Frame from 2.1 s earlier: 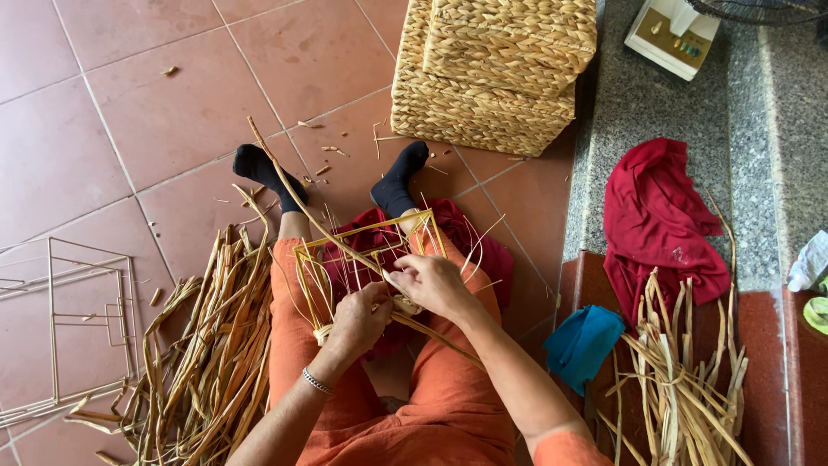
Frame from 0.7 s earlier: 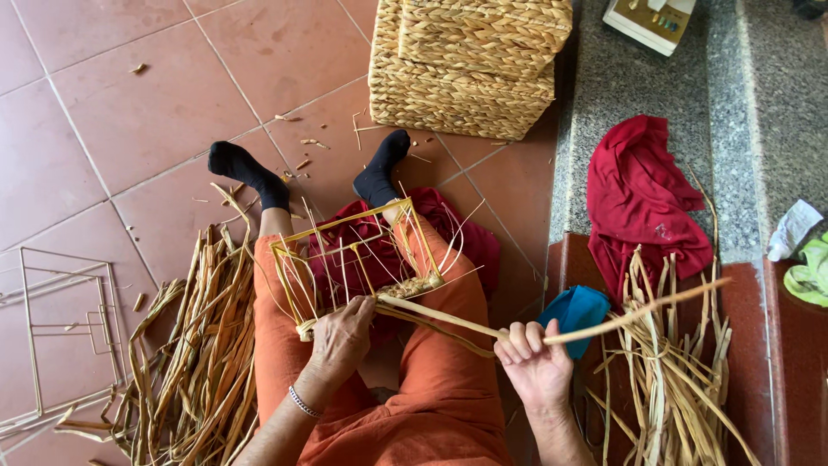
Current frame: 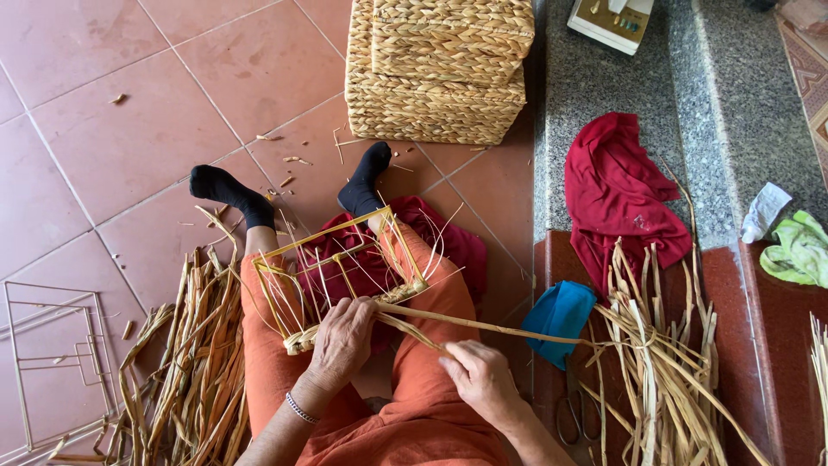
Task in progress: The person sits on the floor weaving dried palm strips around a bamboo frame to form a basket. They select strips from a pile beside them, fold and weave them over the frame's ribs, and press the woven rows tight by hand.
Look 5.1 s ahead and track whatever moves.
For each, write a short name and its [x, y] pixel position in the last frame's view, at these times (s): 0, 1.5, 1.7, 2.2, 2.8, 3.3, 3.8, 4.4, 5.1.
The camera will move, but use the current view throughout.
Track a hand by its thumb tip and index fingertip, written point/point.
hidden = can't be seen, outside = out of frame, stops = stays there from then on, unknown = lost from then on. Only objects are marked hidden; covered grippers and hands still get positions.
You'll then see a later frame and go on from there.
partly woven basket with yellow frame: [339, 280] [339, 274] [339, 273] [338, 269] [325, 267] [325, 267] [325, 267] [325, 267] [327, 277]
dried palm strip: [479, 325] [519, 353] [498, 321] [404, 308] [420, 312] [435, 316] [435, 316] [435, 316] [438, 335]
dried palm strip: hidden hidden hidden hidden hidden hidden [265, 323] [400, 323] [500, 294]
left hand: [371, 318]/[374, 305] [381, 294]/[373, 294] [380, 282]/[367, 285] [202, 316]/[205, 309] [242, 349]/[228, 341] [226, 329]/[220, 316] [280, 390]/[279, 379] [339, 402]/[344, 393] [373, 301]/[370, 296]
right hand: [438, 355]/[443, 337] [389, 293]/[399, 285] [389, 294]/[407, 291] [399, 283]/[411, 274] [381, 302]/[385, 298] [289, 366]/[292, 361] [268, 328]/[265, 334] [462, 208]/[434, 208] [413, 280]/[419, 275]

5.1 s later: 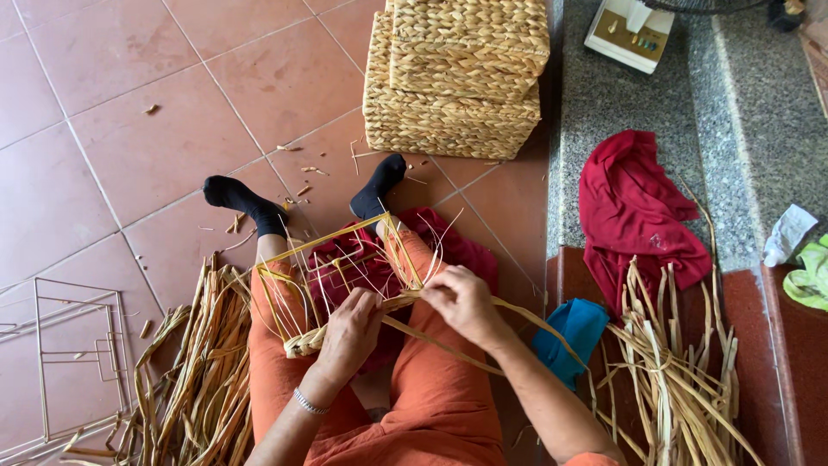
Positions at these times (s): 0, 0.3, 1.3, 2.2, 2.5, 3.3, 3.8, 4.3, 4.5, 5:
partly woven basket with yellow frame: [339, 285] [338, 286] [338, 283] [345, 283] [346, 283] [339, 285] [340, 286] [320, 286] [323, 285] [327, 279]
dried palm strip: [446, 347] [404, 333] [427, 345] hidden hidden hidden hidden hidden hidden hidden
dried palm strip: [511, 308] [510, 327] [511, 341] [444, 307] [441, 309] [517, 292] [513, 318] [460, 323] [477, 327] [466, 325]
long dried palm strip: hidden hidden hidden hidden hidden [703, 403] [703, 403] [703, 403] [703, 403] outside
left hand: [383, 310]/[380, 305] [370, 334]/[374, 325] [370, 305]/[349, 274] [386, 300]/[393, 290] [383, 310]/[391, 293] [390, 305]/[387, 298] [389, 295]/[384, 291] [367, 309]/[367, 290] [354, 308]/[354, 292] [349, 302]/[348, 292]
right hand: [423, 291]/[429, 287] [391, 310]/[397, 307] [375, 281]/[380, 280] [404, 333]/[414, 319] [425, 328]/[427, 320] [413, 285]/[422, 282] [413, 305]/[431, 306] [543, 340]/[549, 342] [627, 368]/[635, 367] [694, 411]/[715, 410]

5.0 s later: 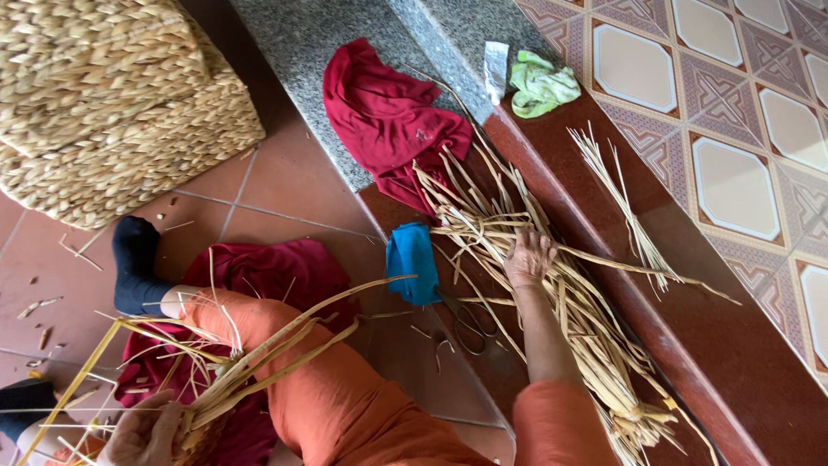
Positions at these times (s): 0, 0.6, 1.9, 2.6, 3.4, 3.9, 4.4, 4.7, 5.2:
partly woven basket with yellow frame: [129, 395] [136, 390] [133, 400] [142, 397] [146, 395] [129, 399] [152, 393] stops
long dried palm strip: [595, 259] [641, 278] [249, 295] [255, 275] [253, 272] [238, 297] [285, 284] [274, 291] [280, 296]
left hand: [177, 393]/[172, 383] [178, 390]/[171, 385] [213, 381]/[202, 377] [230, 391]/[222, 385] [216, 361]/[202, 343] [234, 357]/[223, 352] [221, 356]/[208, 357] stops
right hand: [505, 232]/[514, 221] [584, 250]/[582, 240] [231, 337]/[235, 328] [218, 348]/[224, 348] [268, 354]/[265, 337] [223, 322]/[211, 325] [233, 311]/[241, 309] [235, 313]/[237, 314] [226, 323]/[225, 320]

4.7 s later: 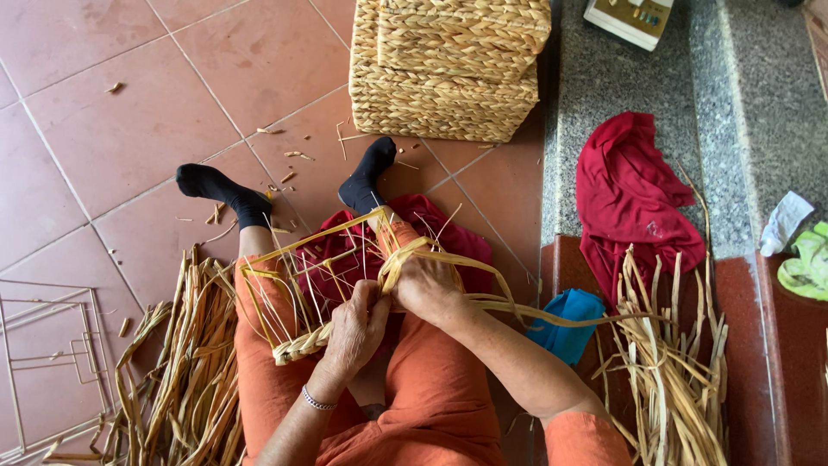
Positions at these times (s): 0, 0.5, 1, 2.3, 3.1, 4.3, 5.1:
long dried palm strip: [517, 308] [520, 313] [518, 337] [518, 339] [527, 338] [529, 305] [404, 154]
left hand: [386, 298]/[377, 290] [384, 298]/[374, 289] [382, 281]/[367, 277] [395, 293]/[394, 286] [388, 301]/[382, 297] [389, 295]/[396, 284] [387, 273]/[368, 260]
right hand: [408, 271]/[407, 272] [399, 274]/[399, 271] [399, 284]/[401, 281] [455, 223]/[456, 215] [399, 285]/[419, 276] [467, 310]/[466, 294] [412, 262]/[405, 253]

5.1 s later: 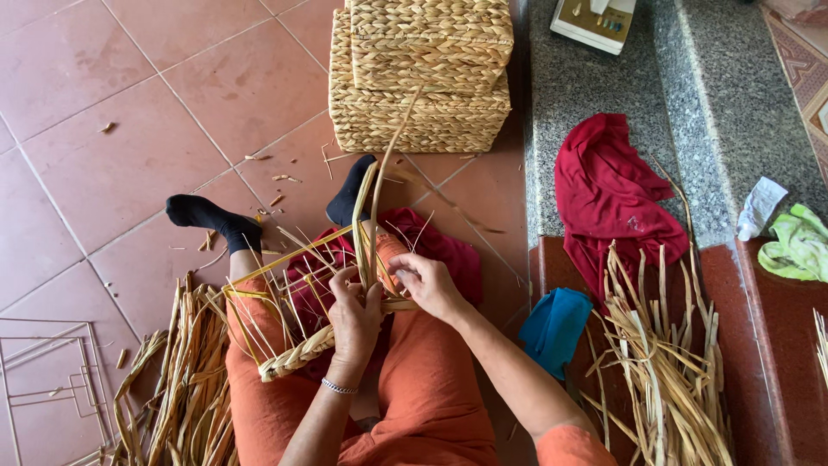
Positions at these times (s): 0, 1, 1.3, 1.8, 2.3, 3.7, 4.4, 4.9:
long dried palm strip: [383, 168] [336, 180] [264, 194] [342, 235] [406, 252] [513, 287] [521, 288] [513, 287]
left hand: [374, 285]/[355, 273] [283, 353]/[261, 338] [256, 342]/[269, 339] [255, 335]/[270, 336] [258, 334]/[271, 333] [334, 343]/[330, 319] [349, 308]/[330, 273] [353, 334]/[338, 307]
right hand: [399, 273]/[392, 264] [413, 256]/[407, 249] [421, 246]/[412, 248] [484, 262]/[471, 278] [516, 249]/[505, 251] [415, 305]/[421, 291] [418, 311]/[422, 302] [427, 325]/[431, 305]

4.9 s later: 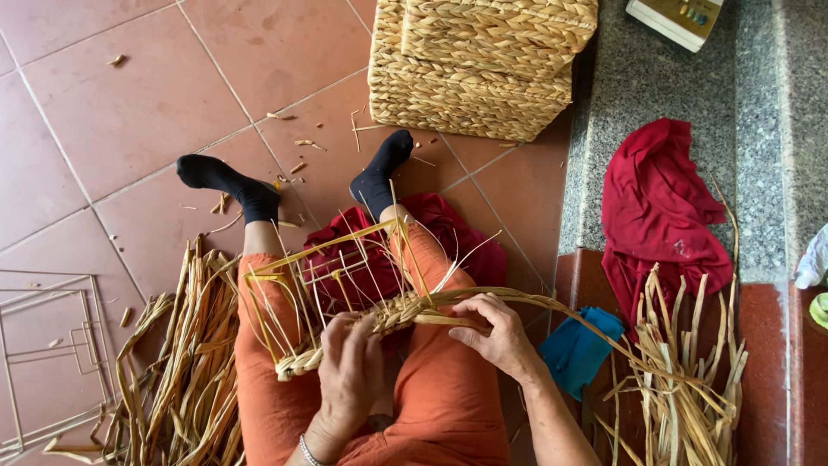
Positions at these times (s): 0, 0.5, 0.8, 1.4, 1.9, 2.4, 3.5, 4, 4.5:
partly woven basket with yellow frame: [339, 291] [325, 292] [287, 285] [240, 263] [318, 227] [344, 260] [336, 258] [337, 267] [343, 261]
long dried palm strip: [550, 304] [572, 315] [547, 312] [403, 328] [382, 397] [401, 423] [390, 431] [389, 417] [401, 383]
left hand: [375, 332]/[364, 305] [418, 298]/[410, 303] [374, 272]/[364, 289] [217, 350]/[208, 349] [233, 376]/[228, 366] [261, 378]/[249, 365] [251, 386]/[234, 377] [265, 369]/[249, 360] [263, 325]/[250, 311]
right hand: [451, 330]/[458, 309] [477, 309]/[481, 308] [488, 288]/[491, 287] [397, 217]/[383, 216] [461, 241]/[467, 229] [463, 274]/[469, 259] [461, 272]/[468, 255] [440, 257]/[443, 240] [431, 244]/[433, 234]

